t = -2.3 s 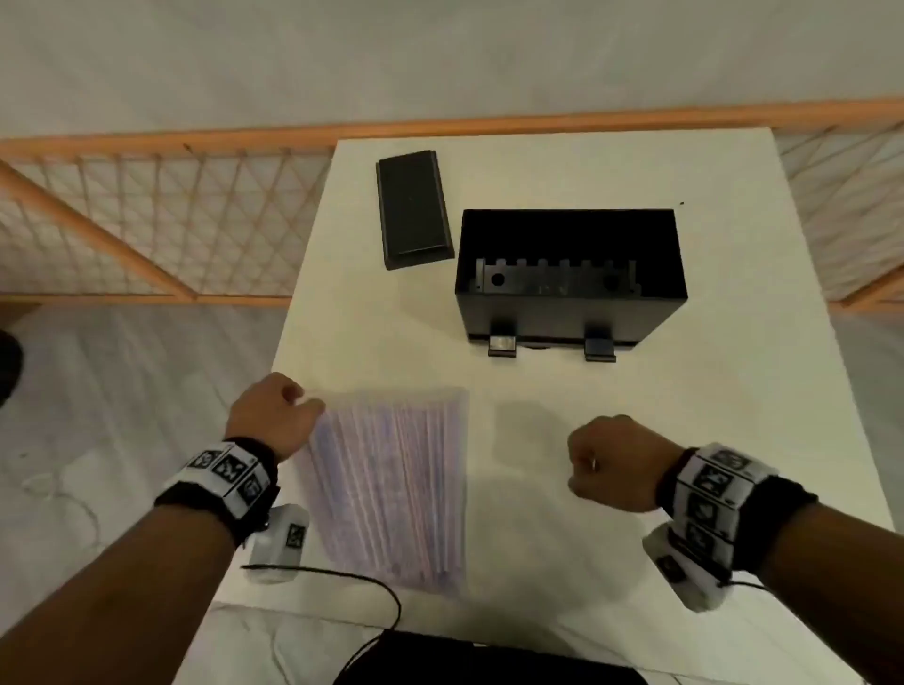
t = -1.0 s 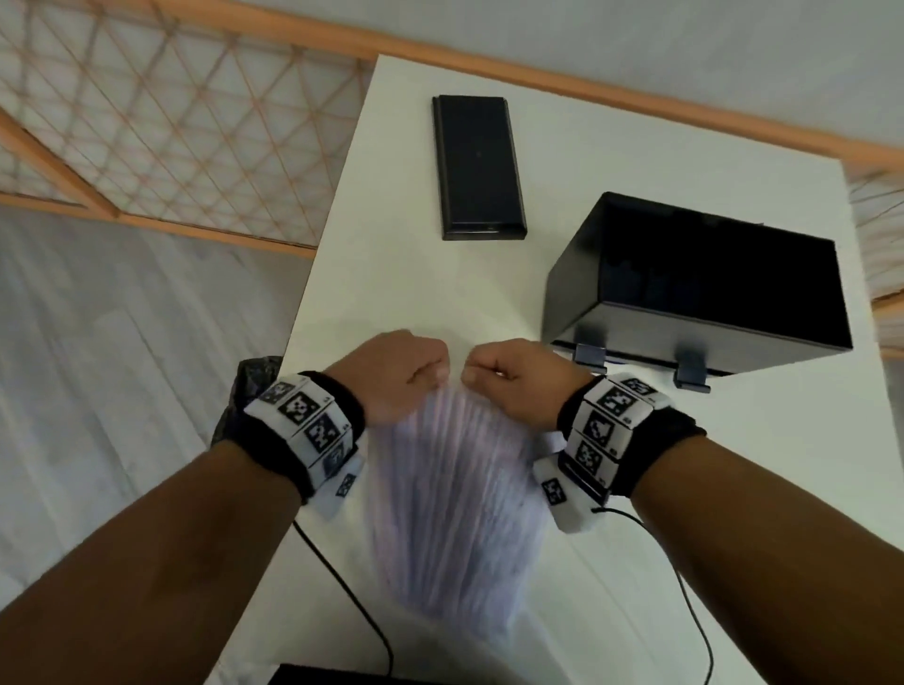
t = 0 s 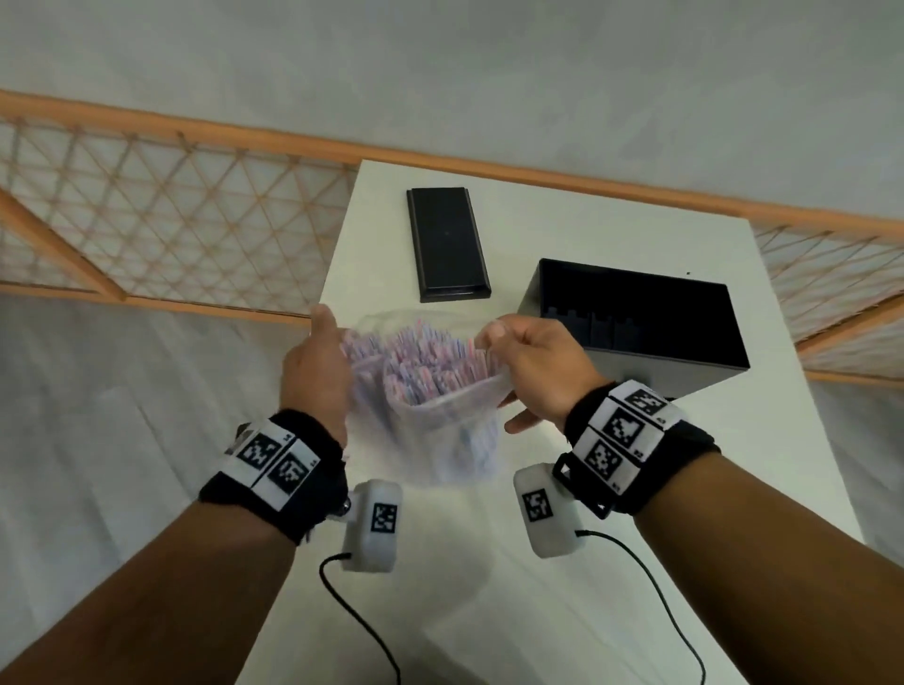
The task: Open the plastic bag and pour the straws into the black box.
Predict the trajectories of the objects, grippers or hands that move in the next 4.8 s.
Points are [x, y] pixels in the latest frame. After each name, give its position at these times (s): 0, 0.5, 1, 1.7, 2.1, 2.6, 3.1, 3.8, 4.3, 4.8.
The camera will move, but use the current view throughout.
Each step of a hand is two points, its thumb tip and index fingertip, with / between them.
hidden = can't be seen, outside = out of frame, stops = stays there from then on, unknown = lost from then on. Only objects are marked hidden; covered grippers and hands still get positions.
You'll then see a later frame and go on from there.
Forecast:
clear plastic bag: [424, 400] [423, 346] [572, 239] [650, 176] [628, 237] [664, 249] [730, 254] [686, 255] [707, 234] [684, 231]
bunch of pink and blue striped straws: [427, 388] [418, 339] [576, 256] [648, 177] [629, 241] [642, 270] [693, 272] [661, 284] [670, 275] [654, 270]
left hand: [325, 303]/[350, 330] [310, 307]/[381, 309] [484, 206]/[546, 215] [673, 262]/[635, 197] [615, 327]/[619, 247] [646, 303]/[605, 210] [686, 196]/[677, 205] [629, 219]/[606, 179] [604, 177]/[611, 164] [628, 152]/[586, 194]
right hand: [492, 325]/[473, 354] [478, 270]/[449, 295] [646, 89]/[614, 161] [634, 279]/[652, 166] [634, 334]/[651, 237] [668, 350]/[686, 239] [744, 253]/[759, 176] [724, 191]/[701, 202] [761, 152]/[749, 163] [730, 141]/[730, 143]

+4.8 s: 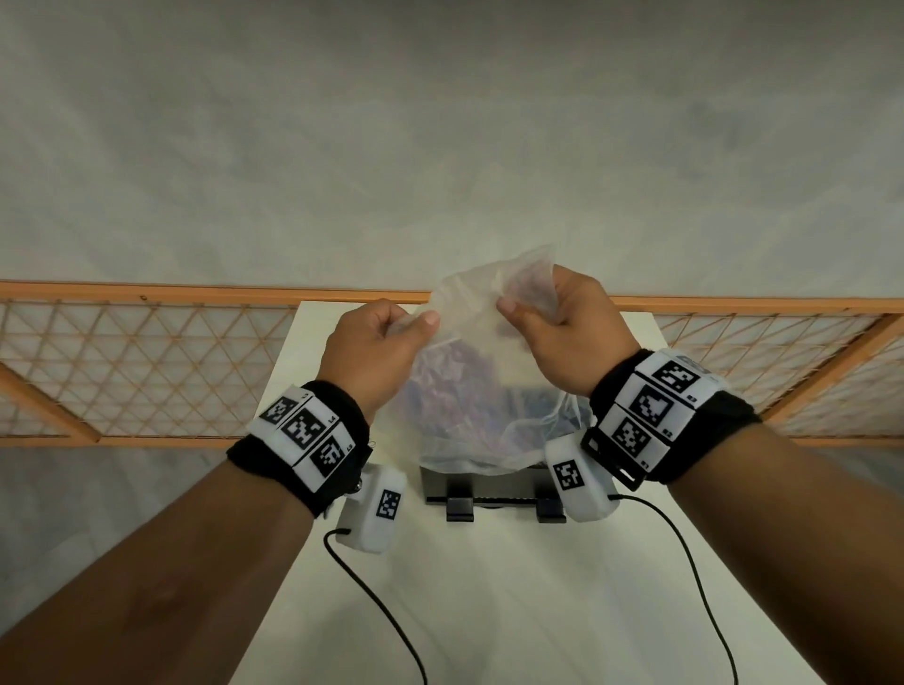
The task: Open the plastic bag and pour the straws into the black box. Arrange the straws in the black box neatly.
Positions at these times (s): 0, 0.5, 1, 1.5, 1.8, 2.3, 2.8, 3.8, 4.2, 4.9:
clear plastic bag: [477, 370] [467, 369] [463, 338] [469, 298] [503, 235] [594, 201] [390, 307] [313, 454] [291, 495] [291, 495]
bunch of pink and blue striped straws: [462, 404] [455, 408] [456, 416] [456, 416] [456, 416] [456, 416] [456, 416] [445, 423] [434, 470] [426, 464]
open black box with two tabs: [504, 480] [504, 480] [504, 480] [504, 480] [504, 480] [504, 480] [504, 480] [521, 458] [522, 501] [513, 498]
left hand: [433, 310]/[411, 342] [398, 300]/[416, 330] [337, 329]/[413, 322] [366, 318]/[417, 316] [447, 322]/[432, 282] [474, 297]/[464, 193] [372, 296]/[355, 310] [435, 500]/[411, 479] [457, 539]/[434, 520] [471, 523]/[449, 538]
right hand: [500, 298]/[500, 300] [484, 304]/[484, 302] [500, 253]/[498, 265] [528, 201]/[529, 211] [576, 134]/[560, 166] [506, 243]/[501, 242] [484, 353]/[504, 349] [532, 500]/[524, 490] [519, 552]/[508, 547] [478, 532]/[477, 494]

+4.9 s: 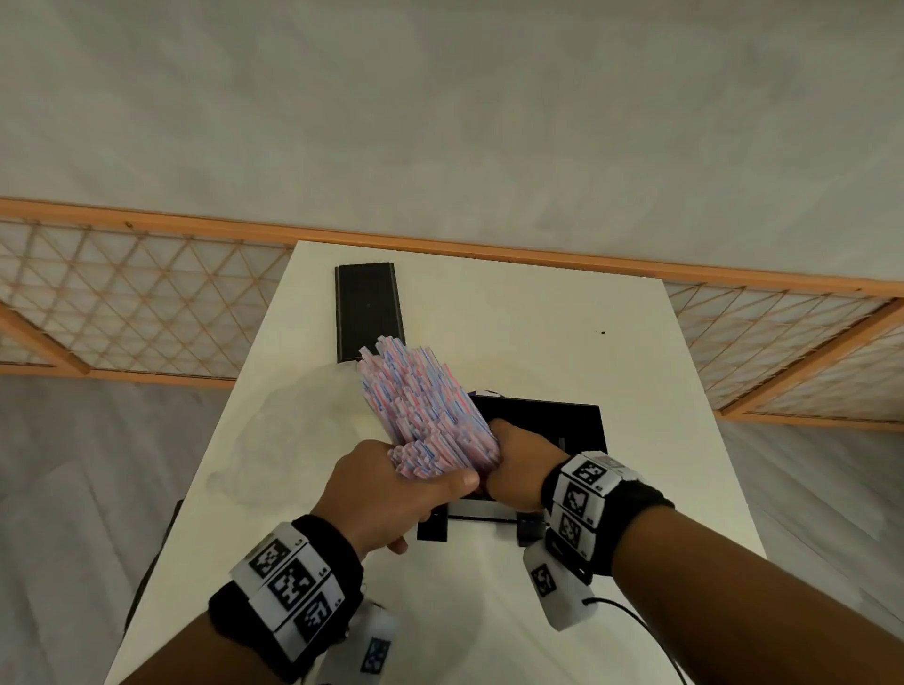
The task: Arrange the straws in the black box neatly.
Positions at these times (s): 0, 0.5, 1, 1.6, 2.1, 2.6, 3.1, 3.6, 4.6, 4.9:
bunch of pink and blue striped straws: [427, 414] [430, 421] [434, 415] [434, 409] [438, 416] [437, 416] [439, 413] [445, 404] [446, 415] [443, 417]
left hand: [472, 473]/[447, 487] [467, 476]/[431, 501] [470, 455]/[460, 481] [463, 432]/[476, 481] [434, 443]/[381, 467] [414, 421]/[376, 436] [412, 435]/[383, 462] [441, 418]/[417, 451] [447, 476]/[412, 453] [448, 474]/[427, 453]
right hand: [474, 483]/[475, 447] [512, 455]/[520, 413] [472, 495]/[491, 508] [486, 474]/[487, 465] [484, 512]/[513, 514] [467, 508]/[502, 508] [463, 511]/[490, 503] [471, 490]/[488, 493] [536, 436]/[556, 433] [529, 428]/[543, 434]

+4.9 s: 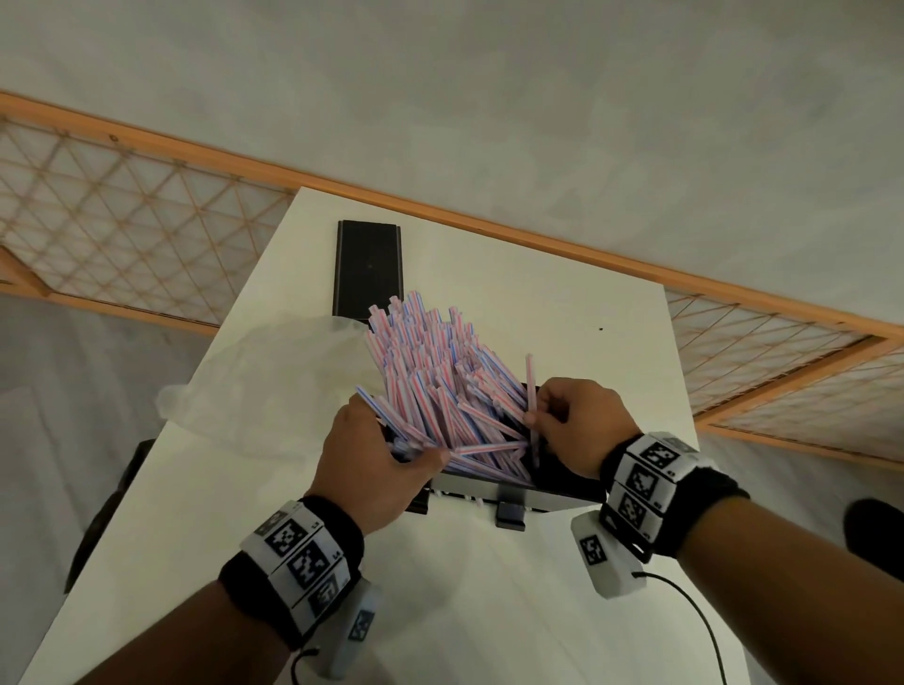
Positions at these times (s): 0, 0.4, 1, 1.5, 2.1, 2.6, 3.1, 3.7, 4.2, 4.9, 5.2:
bunch of pink and blue striped straws: [444, 391] [441, 389] [439, 385] [452, 367] [443, 390] [447, 379] [448, 378] [457, 379] [455, 379] [459, 377] [455, 385]
left hand: [446, 449]/[424, 425] [445, 454]/[408, 417] [416, 415]/[367, 373] [485, 406]/[484, 387] [378, 348]/[344, 356] [435, 368]/[396, 363] [448, 386]/[392, 371] [458, 420]/[402, 394] [461, 399]/[421, 392] [404, 347]/[369, 300] [459, 399]/[372, 318]
right hand: [529, 414]/[543, 421] [537, 466]/[524, 455] [497, 462]/[511, 462] [485, 450]/[482, 450] [478, 505]/[493, 489] [471, 491]/[487, 489] [442, 498]/[469, 500] [470, 519]/[477, 496] [428, 515]/[436, 455] [408, 462]/[453, 456] [476, 493]/[500, 477]

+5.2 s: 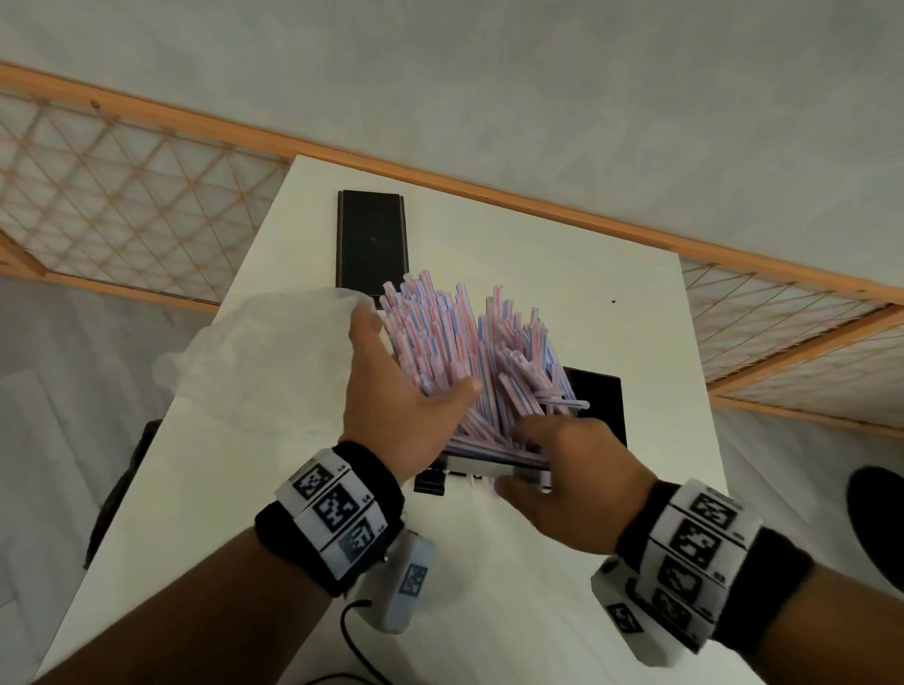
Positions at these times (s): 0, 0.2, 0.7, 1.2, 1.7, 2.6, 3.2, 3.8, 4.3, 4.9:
left hand: [473, 380]/[379, 295] [449, 375]/[380, 316] [460, 359]/[409, 333] [465, 330]/[397, 304] [473, 377]/[406, 333] [468, 367]/[403, 320] [446, 351]/[411, 325] [437, 351]/[419, 332] [432, 355]/[410, 327] [443, 349]/[414, 328]
right hand: [492, 476]/[516, 459] [505, 454]/[540, 452] [462, 467]/[493, 455] [445, 443]/[459, 423] [513, 464]/[521, 418] [537, 430]/[561, 450] [496, 446]/[487, 427] [520, 425]/[557, 405] [517, 400]/[523, 390] [513, 487]/[536, 457]

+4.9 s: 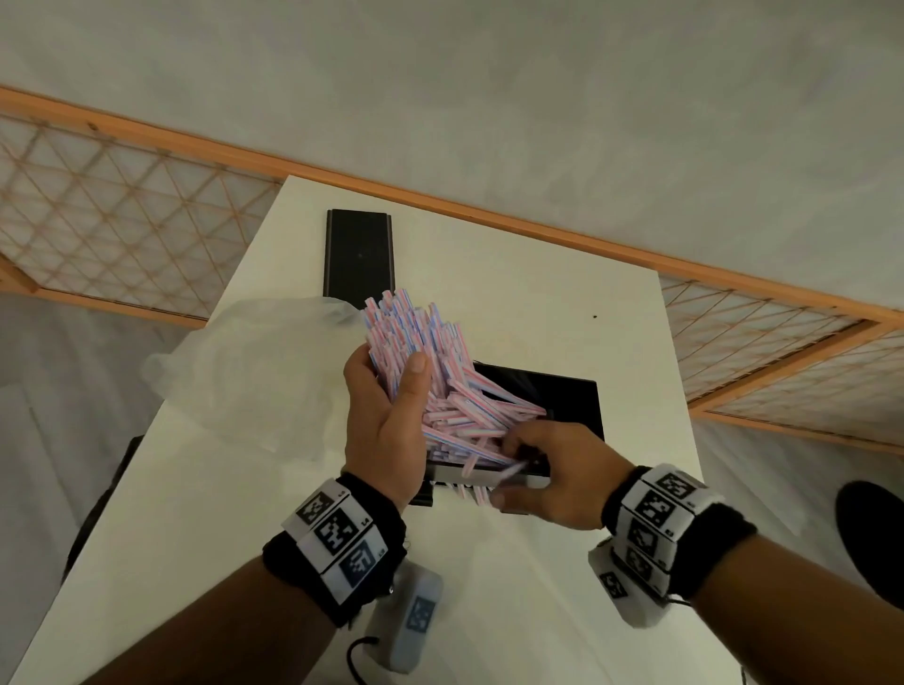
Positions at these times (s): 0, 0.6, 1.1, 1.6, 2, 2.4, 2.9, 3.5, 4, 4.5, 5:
bunch of pink and blue striped straws: [441, 384] [446, 377] [438, 370] [448, 376] [439, 371] [437, 367] [447, 366] [456, 378] stops
left hand: [416, 358]/[393, 339] [421, 356]/[393, 338] [419, 356]/[377, 326] [425, 354]/[400, 332] [425, 351]/[393, 338] [446, 350]/[375, 324] [439, 370]/[382, 331] [435, 368]/[389, 341] [436, 363]/[390, 341] [452, 368]/[382, 340] [466, 407]/[374, 334]
right hand: [489, 495]/[512, 465] [435, 481]/[450, 448] [448, 476]/[473, 424] [456, 489]/[487, 470] [451, 485]/[488, 461] [440, 489]/[467, 451] [428, 475]/[463, 442] [455, 495]/[485, 478] [457, 507]/[470, 476] [449, 496]/[467, 470] [495, 489]/[517, 478]

